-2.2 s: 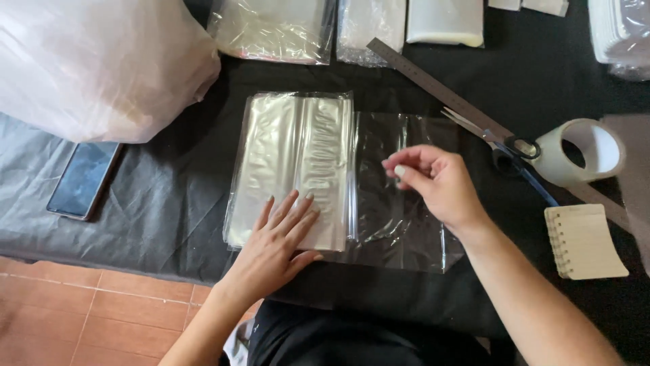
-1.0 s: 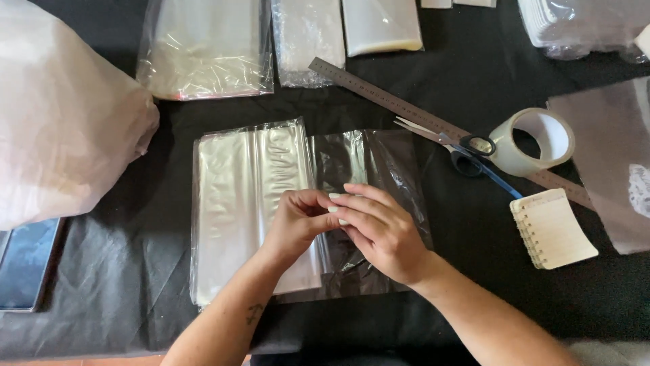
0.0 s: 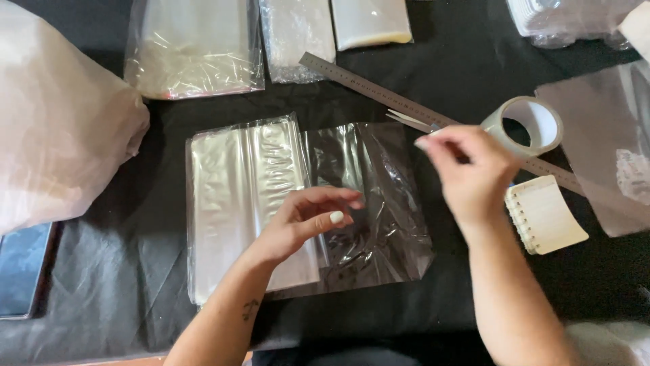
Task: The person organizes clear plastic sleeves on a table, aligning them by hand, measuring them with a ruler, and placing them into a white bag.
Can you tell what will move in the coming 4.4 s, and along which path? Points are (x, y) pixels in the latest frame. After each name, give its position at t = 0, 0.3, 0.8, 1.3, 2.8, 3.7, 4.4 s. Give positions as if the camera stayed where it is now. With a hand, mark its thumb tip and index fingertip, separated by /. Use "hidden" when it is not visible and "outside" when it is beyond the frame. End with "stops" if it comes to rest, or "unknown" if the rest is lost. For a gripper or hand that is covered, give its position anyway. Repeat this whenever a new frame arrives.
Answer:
roll of clear tape: (523, 128) (523, 128) (512, 84) (500, 66) stops
black-handled scissors: (421, 124) (421, 124) (421, 124) (421, 124) (435, 133) (425, 89) (447, 102)
blue pen: (488, 168) (488, 168) (488, 168) (488, 168) hidden (428, 83) (465, 110)
left hand: (343, 216)/(357, 194) (341, 208)/(353, 192) (328, 192)/(339, 179) (330, 193)/(340, 181) (337, 198)/(347, 187) (333, 197)/(344, 186) (192, 287)/(160, 267)
right hand: (433, 135)/(437, 139) (551, 120)/(530, 109) (493, 97)/(509, 92) (524, 43)/(523, 25) (443, 162)/(450, 121) (445, 97)/(432, 75) (349, 252)/(353, 197)

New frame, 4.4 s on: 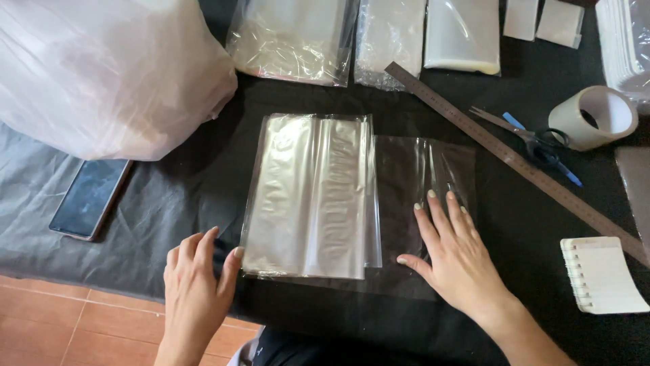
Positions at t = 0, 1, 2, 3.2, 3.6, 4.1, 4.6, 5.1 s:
stack of clear plastic sleeves: (311, 196) (311, 195) (309, 194) (310, 193) (308, 192) (318, 197) (361, 205) (358, 205)
left hand: (244, 253)/(217, 226) (272, 191)/(251, 174) (316, 271)/(322, 260) (271, 239)/(244, 197) (271, 217)/(275, 210) (446, 240)/(454, 231) (383, 277)/(386, 230) (373, 296)/(365, 232)
right hand: (397, 260)/(412, 208) (362, 181)/(362, 167) (329, 142)/(338, 111) (303, 290)/(326, 235) (301, 204)/(327, 212) (435, 171)/(434, 186) (464, 208)/(497, 173) (369, 210)/(364, 196)

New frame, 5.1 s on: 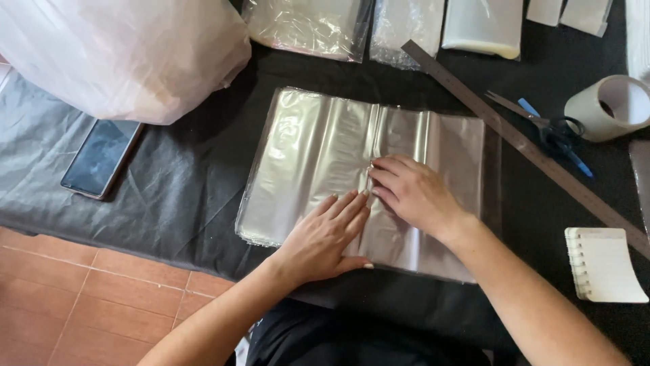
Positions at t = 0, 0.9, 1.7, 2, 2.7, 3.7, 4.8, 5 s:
left hand: (373, 271)/(369, 209) (341, 135)/(343, 94) (286, 133)/(282, 136) (308, 134)/(324, 136) (320, 155)/(330, 129) (282, 148)/(297, 120) (292, 158)/(297, 128) (292, 159)/(294, 133)
right hand: (374, 189)/(370, 175) (361, 126)/(359, 117) (370, 132)/(393, 100) (329, 140)/(328, 149) (322, 155)/(327, 158) (480, 167)/(478, 157) (363, 155)/(379, 122) (361, 125)/(386, 99)

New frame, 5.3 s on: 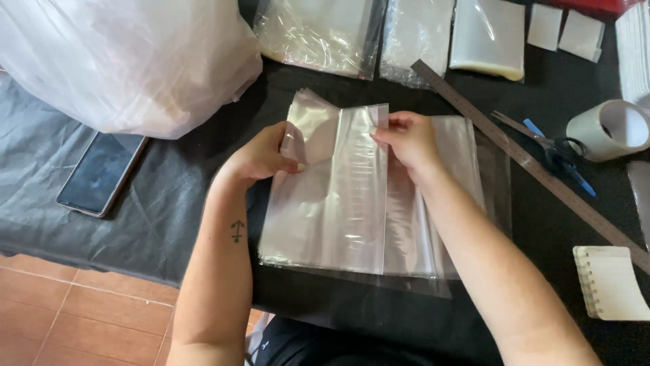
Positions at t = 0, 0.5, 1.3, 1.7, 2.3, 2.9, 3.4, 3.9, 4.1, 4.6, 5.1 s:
stack of clear plastic sleeves: (373, 190) (369, 202) (367, 194) (371, 199) (372, 192) (375, 195) (374, 194) (376, 195) (376, 194) (376, 197) (377, 203)
left hand: (302, 173)/(299, 147) (302, 133)/(279, 120) (314, 135)/(308, 126) (330, 132)/(321, 132) (276, 116)/(269, 128) (291, 135)/(290, 137) (289, 138)/(291, 133) (284, 138)/(276, 114) (301, 125)/(292, 104) (415, 118)/(393, 119) (274, 152)/(254, 145)
right hand: (375, 129)/(384, 117) (401, 148)/(403, 142) (334, 142)/(349, 128) (302, 157)/(317, 138) (474, 169)/(473, 154) (433, 184)/(438, 155) (368, 215)/(376, 180) (375, 222)/(386, 180) (416, 233)/(431, 194) (415, 302)/(421, 270) (499, 210)/(513, 181)

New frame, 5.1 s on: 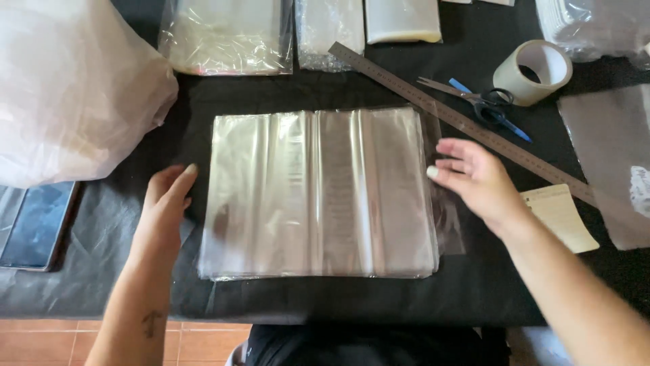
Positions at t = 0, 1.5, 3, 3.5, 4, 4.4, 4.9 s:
stack of clear plastic sleeves: (318, 193) (339, 192) (332, 190) stops
long metal ruler: (467, 126) (467, 126) (465, 111) (397, 161) (413, 181) (412, 184) (430, 176)
left hand: (199, 168)/(183, 164) (268, 211)/(261, 173) (360, 239)/(351, 184) (358, 245)/(347, 183) (277, 222)/(239, 189) (269, 227)/(236, 196) (268, 225)/(233, 190)
right hand: (432, 174)/(442, 142) (417, 164)/(433, 121) (500, 141)/(503, 128) (431, 184)/(424, 146) (430, 196)/(418, 169) (438, 207)/(427, 173) (477, 193)/(466, 168)

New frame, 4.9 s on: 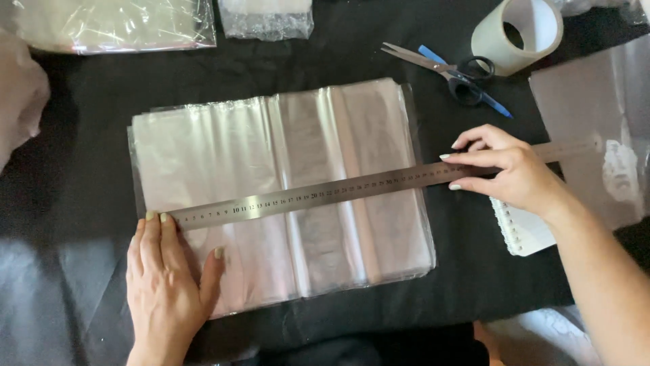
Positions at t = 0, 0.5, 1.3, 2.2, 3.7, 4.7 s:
long metal ruler: (406, 179) (423, 162) (516, 146) (437, 89) hidden hidden
large white plastic bag: (18, 97) (18, 97) (18, 97) outside outside outside
left hand: (217, 252)/(164, 217) (202, 261)/(126, 220) (170, 255)/(143, 226) outside outside unknown
right hand: (456, 185)/(445, 157) (474, 174)/(466, 147) (516, 168)/(534, 151) outside unknown

